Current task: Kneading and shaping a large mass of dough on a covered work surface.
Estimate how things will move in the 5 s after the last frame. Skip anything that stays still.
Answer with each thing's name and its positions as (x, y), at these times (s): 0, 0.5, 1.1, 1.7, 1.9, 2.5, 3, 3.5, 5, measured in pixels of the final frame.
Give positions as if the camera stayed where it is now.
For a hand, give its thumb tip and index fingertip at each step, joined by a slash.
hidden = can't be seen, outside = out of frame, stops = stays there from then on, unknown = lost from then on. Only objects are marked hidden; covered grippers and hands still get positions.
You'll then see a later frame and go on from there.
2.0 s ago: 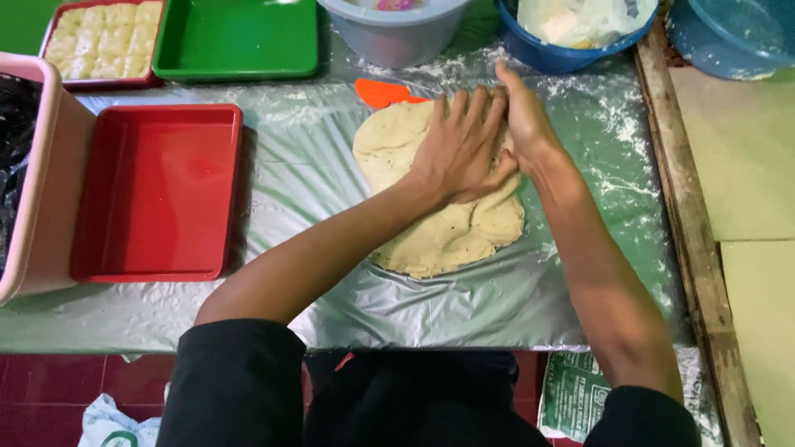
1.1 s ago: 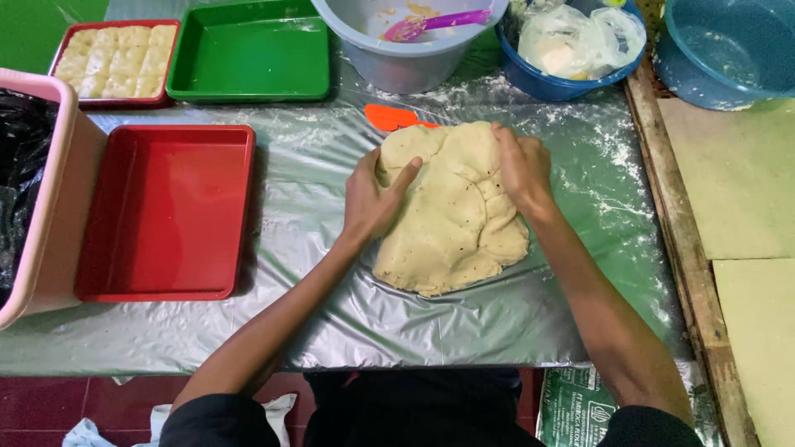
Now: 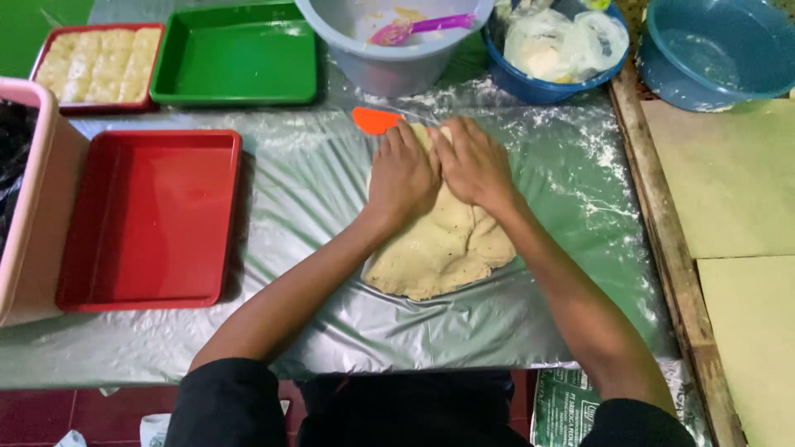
left hand: (434, 151)/(401, 125) (433, 149)/(403, 127) (502, 206)/(484, 146) (505, 236)/(481, 135) (502, 239)/(483, 127) (524, 225)/(485, 152) (515, 216)/(490, 166) (509, 211)/(500, 179) (509, 212)/(504, 196)
right hand: (435, 135)/(444, 132) (435, 127)/(453, 139) (498, 152)/(496, 174) (479, 166)/(493, 174) (486, 155)/(494, 168) (503, 175)/(501, 185) (507, 193)/(507, 183) (516, 187)/(517, 174) (516, 202)/(512, 180)

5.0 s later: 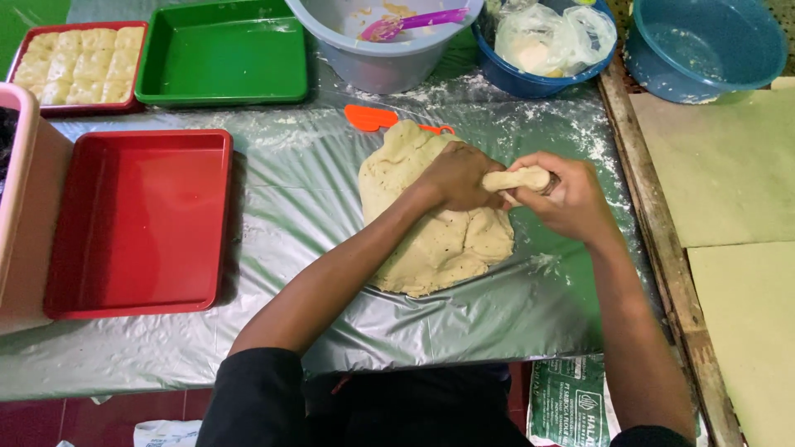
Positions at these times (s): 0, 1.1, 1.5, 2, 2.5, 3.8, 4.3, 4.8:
large mass of dough: (434, 214) (424, 213) (424, 213) (423, 216) (424, 218) (400, 203) stops
small piece of dough: (517, 180) (457, 136) (385, 138) (442, 159) (470, 169) (416, 176) (405, 165) (399, 170)
left hand: (504, 207)/(498, 190) (434, 117)/(461, 91) (405, 106)/(415, 113) (476, 162)/(456, 171) (476, 183)/(469, 165) (423, 131)/(439, 141) (434, 146)/(429, 159) (435, 161)/(425, 169)
right hand: (512, 197)/(508, 174) (483, 150)/(457, 99) (452, 137)/(460, 86) (489, 197)/(485, 180) (475, 177)/(469, 163) (431, 200)/(407, 146) (528, 170)/(527, 107) unknown

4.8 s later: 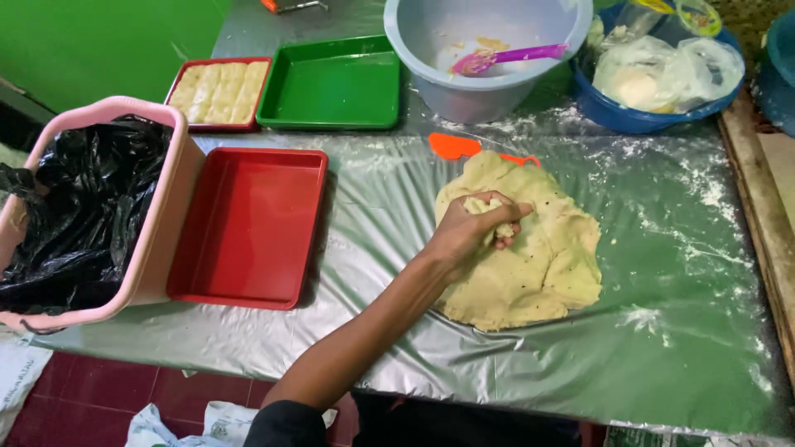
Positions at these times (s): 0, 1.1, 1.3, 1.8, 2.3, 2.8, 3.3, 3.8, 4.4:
small piece of dough: (489, 216) (488, 225) (475, 211) (476, 214) (469, 222) (476, 221) (472, 210) (463, 201) (460, 217)
left hand: (528, 211)/(517, 217) (516, 195)/(506, 224) (509, 175)/(493, 215) (465, 139)/(502, 161) (499, 212)/(486, 231) (484, 194)/(480, 232) (471, 185)/(470, 222) (466, 175)/(472, 169) (444, 168)/(475, 182)

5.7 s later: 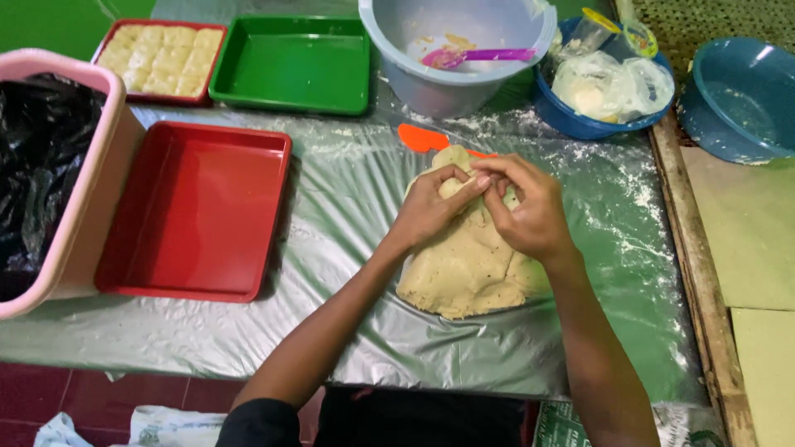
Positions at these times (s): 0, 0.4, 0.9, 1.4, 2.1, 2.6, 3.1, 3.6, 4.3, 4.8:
small piece of dough: (457, 190) (458, 188) (456, 197) (456, 189) (425, 172) (503, 195) (466, 188) (444, 198) (479, 200) (497, 201)
left hand: (484, 189)/(474, 195) (460, 163)/(464, 191) (460, 159)/(471, 171) (479, 170)/(473, 192) (449, 152)/(440, 179) (417, 136)/(502, 183) (455, 124)/(474, 121) (429, 129)/(460, 186) (490, 212)/(485, 186) (495, 221)/(487, 194)
right hand: (483, 179)/(471, 161) (499, 173)/(493, 154) (473, 203)/(464, 179) (471, 195)/(474, 186) (505, 195)/(493, 180) (476, 171)/(467, 171) (500, 172)/(453, 148) (469, 206)/(462, 137) (451, 207)/(463, 159) (452, 194)/(474, 189)

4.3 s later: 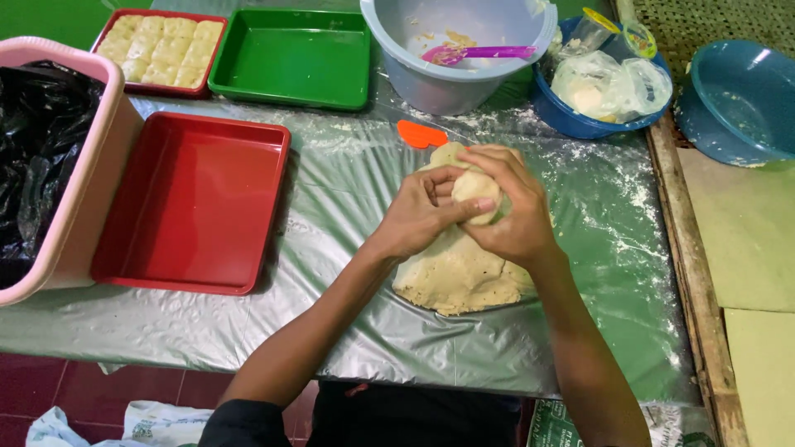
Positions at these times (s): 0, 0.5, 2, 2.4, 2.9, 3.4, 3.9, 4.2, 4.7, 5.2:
small piece of dough: (476, 196) (493, 198) (474, 207) (468, 211) (467, 213) (466, 209) (461, 216) (468, 209) stops
left hand: (487, 208)/(482, 183) (492, 218)/(484, 192) (474, 218)/(467, 199) (471, 217)/(465, 201) (468, 216)/(465, 210) (481, 221)/(473, 205) (469, 214)/(463, 206) (474, 227)/(463, 207) stops
right hand: (448, 204)/(459, 155) (449, 190)/(471, 186) (435, 197)/(450, 199) (432, 214)/(440, 177) (429, 224)/(439, 174) (429, 224)/(441, 174) (428, 231)/(433, 199) (432, 214)/(439, 197) (427, 219)/(434, 193) (432, 208)/(445, 196)

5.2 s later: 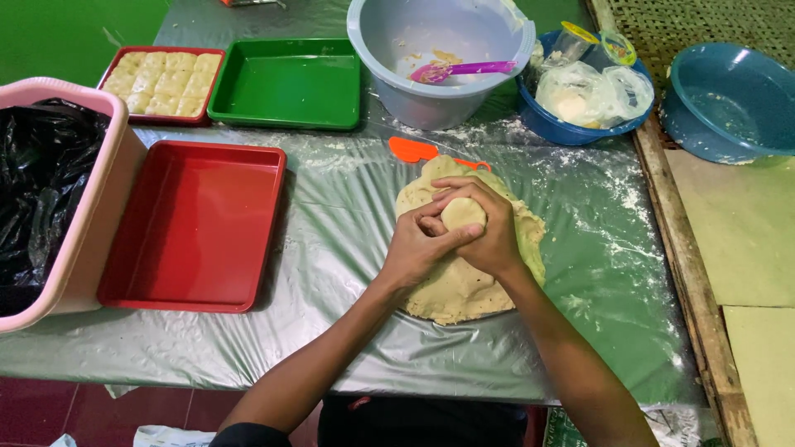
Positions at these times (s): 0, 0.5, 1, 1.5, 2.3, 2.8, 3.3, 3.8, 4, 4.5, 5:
small piece of dough: (463, 217) (460, 223) (463, 215) (476, 213) (483, 205) (472, 211) (450, 227) (455, 219) stops
left hand: (471, 232)/(461, 220) (467, 225)/(461, 220) (472, 226)/(463, 211) (442, 207)/(456, 217) (437, 193)/(458, 209) (459, 215)/(462, 216) (461, 220)/(460, 219) (457, 215)/(454, 214) (467, 229)/(458, 217) (472, 221)/(463, 207) (470, 230)/(458, 212)
right hand: (427, 218)/(438, 207) (418, 227)/(431, 217) (423, 224)/(441, 204) (435, 227)/(450, 212) (440, 220)/(452, 179) (431, 215)/(439, 188) (431, 226)/(433, 217) (429, 224)/(435, 195) (429, 219)/(432, 201) (430, 218)/(434, 194) (424, 223)/(437, 211)

